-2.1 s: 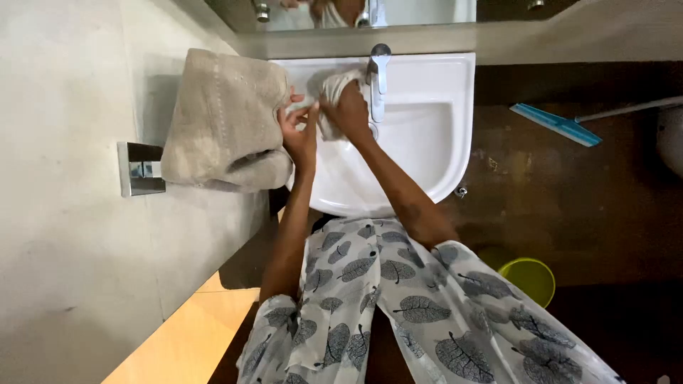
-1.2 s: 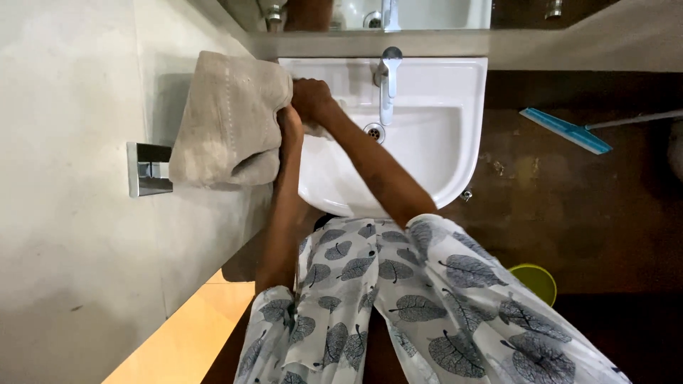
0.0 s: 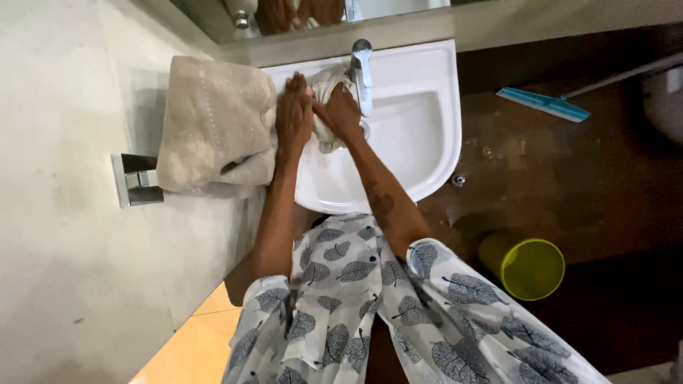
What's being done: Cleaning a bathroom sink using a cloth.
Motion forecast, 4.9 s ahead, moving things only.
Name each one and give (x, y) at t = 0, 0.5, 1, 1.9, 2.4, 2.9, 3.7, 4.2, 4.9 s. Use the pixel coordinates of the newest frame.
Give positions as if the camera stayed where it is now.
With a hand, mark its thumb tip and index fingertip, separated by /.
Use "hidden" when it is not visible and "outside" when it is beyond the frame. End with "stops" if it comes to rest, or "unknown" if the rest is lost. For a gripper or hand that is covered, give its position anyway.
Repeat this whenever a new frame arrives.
off-white cleaning cloth: (330, 105) (332, 108) (329, 89) (425, 105) (408, 86) (404, 129) (358, 100) (349, 88) (347, 95)
left hand: (309, 91)/(300, 74) (313, 85)/(314, 76) (304, 84)/(310, 71) (376, 101)/(366, 62) (383, 122)/(363, 65) (376, 109)/(367, 63) (351, 85)/(353, 70) (332, 67)/(342, 62) (338, 79)/(334, 76)
right hand: (306, 96)/(336, 91) (309, 97)/(328, 96) (306, 85)/(330, 83) (406, 119)/(418, 107) (411, 108)/(407, 79) (389, 135)/(394, 112) (336, 89)/(351, 85) (321, 79)/(339, 82) (329, 98)/(346, 90)

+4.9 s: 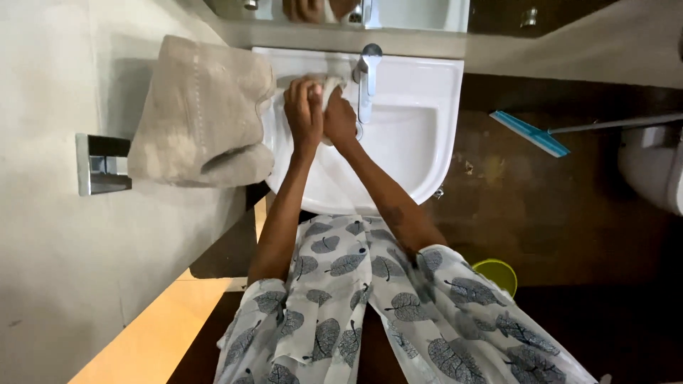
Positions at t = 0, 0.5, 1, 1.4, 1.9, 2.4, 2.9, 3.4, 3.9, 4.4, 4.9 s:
off-white cleaning cloth: (331, 101) (417, 130) (334, 167) (420, 170) (335, 201) (388, 183) (391, 212) (349, 220) (456, 179) (444, 196) (462, 126)
left hand: (317, 88)/(316, 83) (336, 161)/(328, 154) (327, 159)/(327, 156) (340, 168)/(337, 165) (325, 168)/(331, 162) (343, 170)/(339, 167) (336, 168)/(337, 165) (344, 178)/(346, 176) (344, 170)/(342, 164) (361, 171)/(357, 169) (369, 181)/(367, 171)
right hand: (312, 101)/(332, 95) (413, 143)/(419, 140) (329, 159)/(346, 138) (411, 172)/(422, 149) (321, 203)/(318, 181) (386, 186)/(396, 163) (396, 230)/(397, 206) (351, 245)/(348, 217) (455, 190)/(462, 171) (436, 215)/(457, 194) (453, 143)/(481, 125)

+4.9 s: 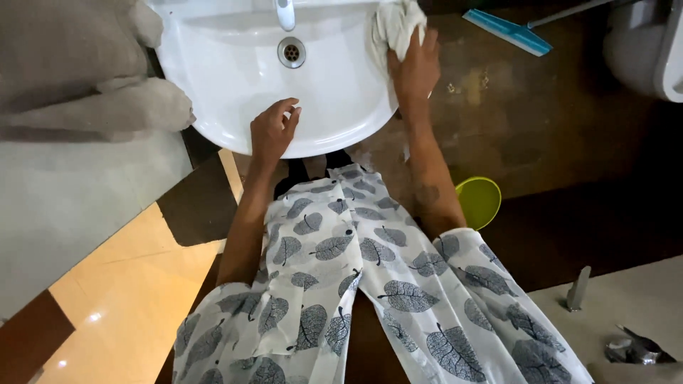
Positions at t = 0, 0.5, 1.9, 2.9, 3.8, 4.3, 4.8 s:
off-white cleaning cloth: (397, 30) (397, 117) (411, 28) (393, 114) (407, 82) (393, 51) (389, 65)
left hand: (300, 110)/(296, 101) (298, 112)/(296, 107) (298, 117)/(295, 111) (290, 124)/(289, 121) (298, 104)/(296, 101) (278, 103)/(279, 100) (284, 91)/(284, 89)
right hand: (392, 52)/(417, 24) (389, 124)/(419, 111) (405, 33)/(426, 18) (389, 114)/(413, 96) (397, 78)/(422, 64) (370, 69)/(388, 37) (372, 87)/(383, 52)

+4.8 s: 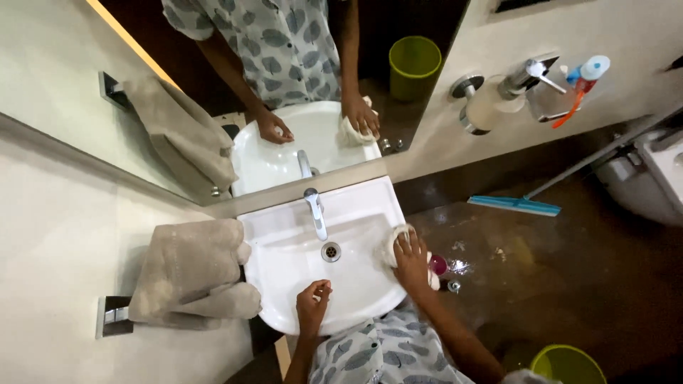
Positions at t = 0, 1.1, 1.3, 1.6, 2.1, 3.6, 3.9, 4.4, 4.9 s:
off-white cleaning cloth: (403, 247) (387, 242) (391, 263) (354, 288) (385, 259) (344, 296) (384, 238) (326, 258) (336, 299)
left hand: (328, 284)/(328, 282) (326, 287)/(328, 283) (323, 287)/(322, 281) (311, 291)/(314, 278) (310, 302)/(319, 291) (311, 306)/(314, 286) (314, 298)/(318, 284) (317, 296)/(318, 282) (288, 298)/(302, 277)
right hand: (395, 266)/(396, 240) (379, 259)/(386, 229) (368, 276)/(374, 253) (330, 306)/(336, 294) (383, 278)/(378, 257) (352, 307)/(347, 281) (379, 242)/(371, 233) (326, 267)/(334, 251) (329, 284)/(324, 301)

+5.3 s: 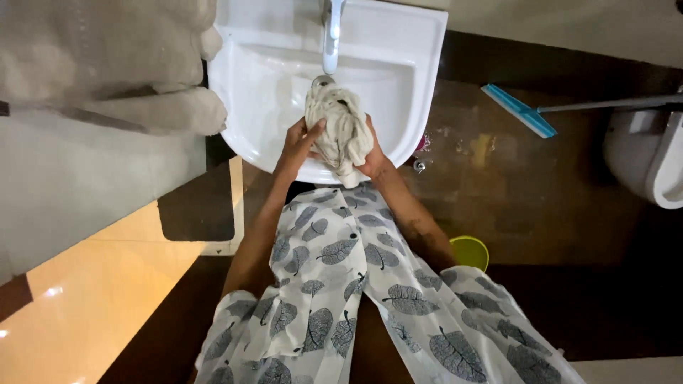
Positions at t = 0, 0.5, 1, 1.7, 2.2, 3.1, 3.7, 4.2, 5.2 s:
off-white cleaning cloth: (338, 128) (315, 120) (361, 130) (317, 111) (366, 142) (373, 109) (347, 112) (353, 104) (335, 141)
left hand: (321, 122)/(324, 122) (298, 104)/(297, 112) (315, 105)/(313, 96) (280, 124)/(275, 111) (279, 123)/(276, 110) (280, 124)/(280, 112) (282, 123)/(283, 111) (287, 124)/(287, 115) (305, 138)/(294, 123)
right hand: (370, 110)/(334, 110) (374, 122)/(365, 122) (377, 107)/(384, 98) (314, 118)/(322, 95) (362, 144)/(357, 131) (375, 116)/(378, 83) (350, 127)/(343, 92) (358, 97)/(353, 72) (328, 128)/(331, 103)

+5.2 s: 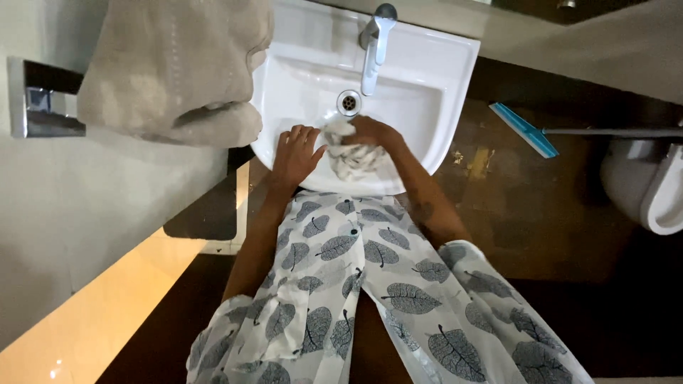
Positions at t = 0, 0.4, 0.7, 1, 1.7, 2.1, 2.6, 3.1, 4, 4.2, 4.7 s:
off-white cleaning cloth: (351, 150) (367, 129) (330, 164) (382, 130) (298, 122) (283, 65) (293, 105) (298, 160) (336, 160) (339, 163) (309, 138)
left hand: (326, 148)/(316, 132) (321, 141)/(309, 125) (317, 134)/(311, 118) (309, 129)/(302, 112) (286, 135)/(260, 103) (285, 129)/(254, 97) (280, 132)/(250, 99) (238, 159)/(229, 101) (243, 138)/(260, 109) (249, 133)/(253, 108) (294, 140)/(292, 120)
right hand: (346, 137)/(350, 111) (358, 125)/(379, 99) (320, 164)/(321, 153) (373, 136)/(383, 106) (291, 112)/(294, 79) (283, 91)/(274, 39) (300, 121)/(298, 77) (303, 186)/(287, 157) (348, 182)/(331, 163) (343, 187)/(327, 163) (287, 156)/(281, 124)

